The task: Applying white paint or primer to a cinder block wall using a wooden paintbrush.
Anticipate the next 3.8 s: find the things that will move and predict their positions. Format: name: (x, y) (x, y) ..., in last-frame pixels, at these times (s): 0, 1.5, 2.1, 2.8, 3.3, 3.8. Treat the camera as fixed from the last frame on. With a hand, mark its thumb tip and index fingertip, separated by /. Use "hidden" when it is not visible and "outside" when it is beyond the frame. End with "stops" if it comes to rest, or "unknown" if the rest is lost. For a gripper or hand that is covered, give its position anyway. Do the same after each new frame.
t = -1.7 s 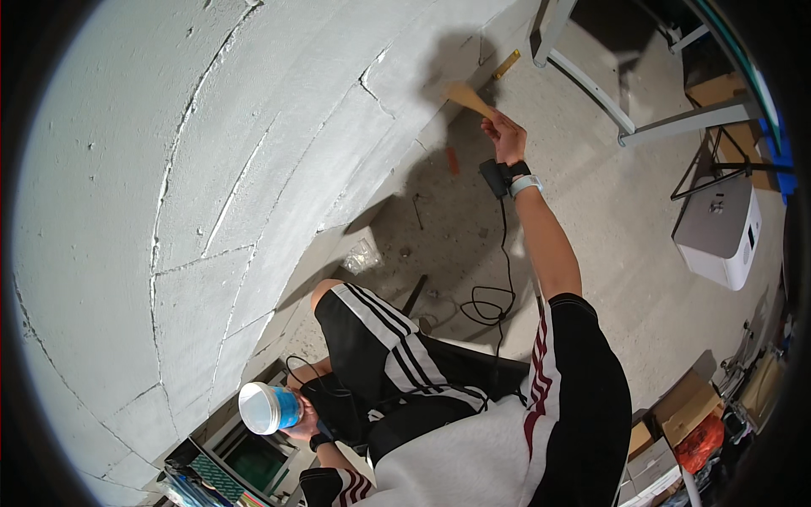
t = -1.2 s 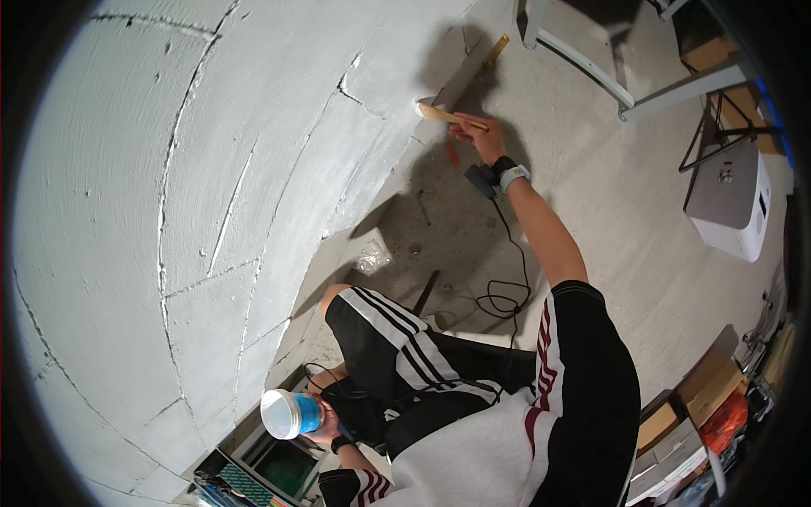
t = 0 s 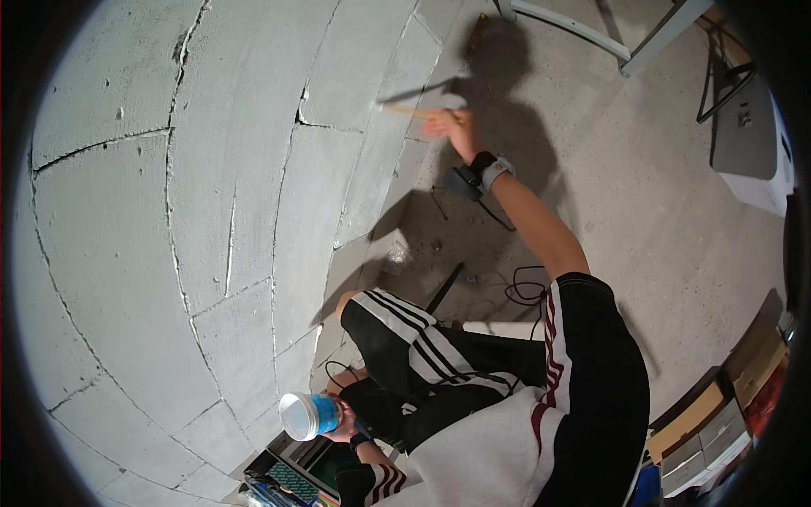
wooden paintbrush: (405, 112) (408, 85) (404, 74) (375, 179) (361, 79) (194, 168)
white paint tub with blue label: (309, 416) (314, 413) (330, 403) (340, 380) (343, 370) (345, 377)
left hand: (314, 429)/(318, 398) (317, 423)/(323, 394) (332, 417)/(334, 393) (342, 398)/(342, 375) (347, 390)/(346, 366) (353, 397)/(349, 374)
right hand: (437, 108)/(426, 111) (421, 103)/(419, 95) (415, 88)/(411, 85) (384, 174)/(382, 178) (398, 75)/(372, 89) (230, 158)/(217, 163)

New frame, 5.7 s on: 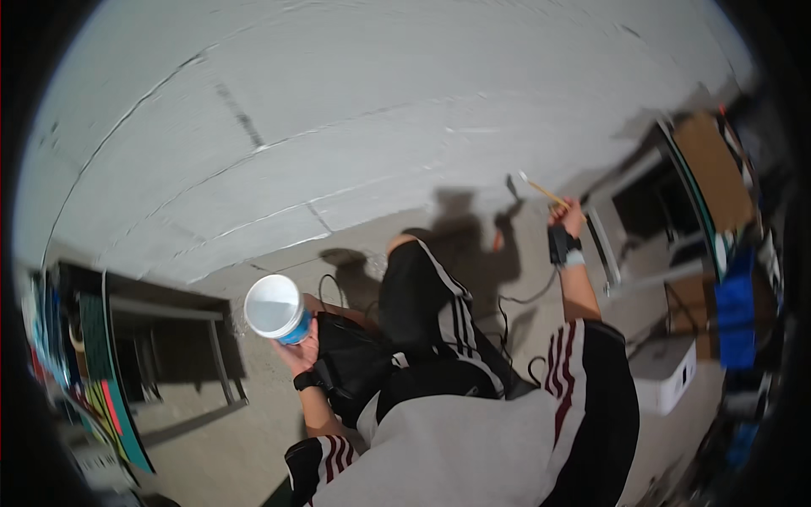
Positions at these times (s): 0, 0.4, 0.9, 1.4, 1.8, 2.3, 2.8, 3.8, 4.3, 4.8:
wooden paintbrush: (544, 191) (554, 212) (565, 209) (570, 196) (538, 205) (570, 195) (538, 206) (374, 176) (384, 204) (343, 293)
white paint tub with blue label: (279, 311) (275, 310) (262, 321) (264, 313) (262, 309) (268, 311) (279, 301) (292, 305) (300, 301) (318, 305)
left hand: (268, 330)/(289, 310) (269, 325)/(289, 305) (261, 330)/(274, 313) (262, 321)/(279, 307) (261, 319)/(278, 305) (265, 321)/(281, 306) (273, 316)/(294, 301) (280, 324)/(299, 302) (277, 321)/(294, 297) (279, 318)/(301, 296)
right hand: (573, 198)/(565, 202) (581, 220)/(562, 220) (572, 218)/(571, 211) (575, 206)/(573, 201) (555, 219)/(545, 209) (575, 204)/(571, 198) (564, 214)/(546, 209) (408, 185)/(395, 170) (436, 188)/(409, 194) (361, 278)/(356, 278)

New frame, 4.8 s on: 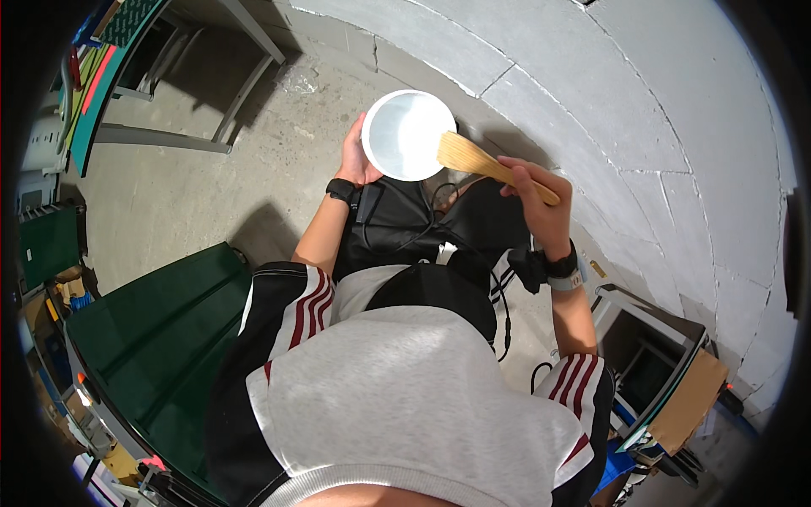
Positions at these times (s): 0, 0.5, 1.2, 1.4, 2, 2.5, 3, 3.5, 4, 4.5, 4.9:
wooden paintbrush: (479, 161) (418, 141) (433, 139) (423, 138) (410, 149) (437, 142) (487, 132) (507, 118) (590, 193) (583, 254) (575, 256)
white paint tub with blue label: (408, 136) (411, 138) (412, 137) (412, 137) (411, 138) (415, 139) (415, 125) (409, 122) (363, 105) (327, 97) (333, 90)
right hand: (513, 170)/(503, 162) (430, 142)/(429, 139) (443, 137)/(442, 139) (437, 137)/(434, 140) (418, 148)/(420, 145) (447, 142)/(447, 141) (527, 138)/(506, 135) (535, 144)/(528, 146) (590, 223)/(591, 221) (573, 275)/(576, 272) (563, 275)/(568, 271)

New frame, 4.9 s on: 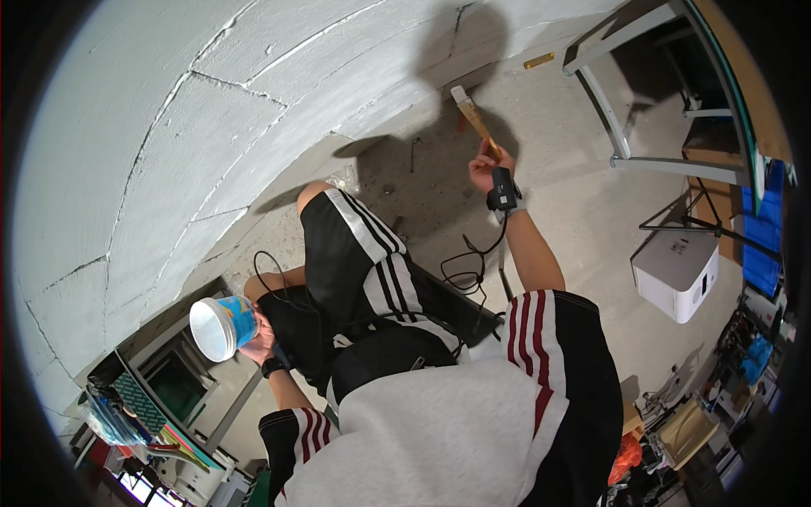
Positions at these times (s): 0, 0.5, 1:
wooden paintbrush: (474, 119) (473, 100) (498, 88)
right hand: (493, 145)/(488, 138) (488, 121)/(482, 112) (506, 108)/(501, 98)

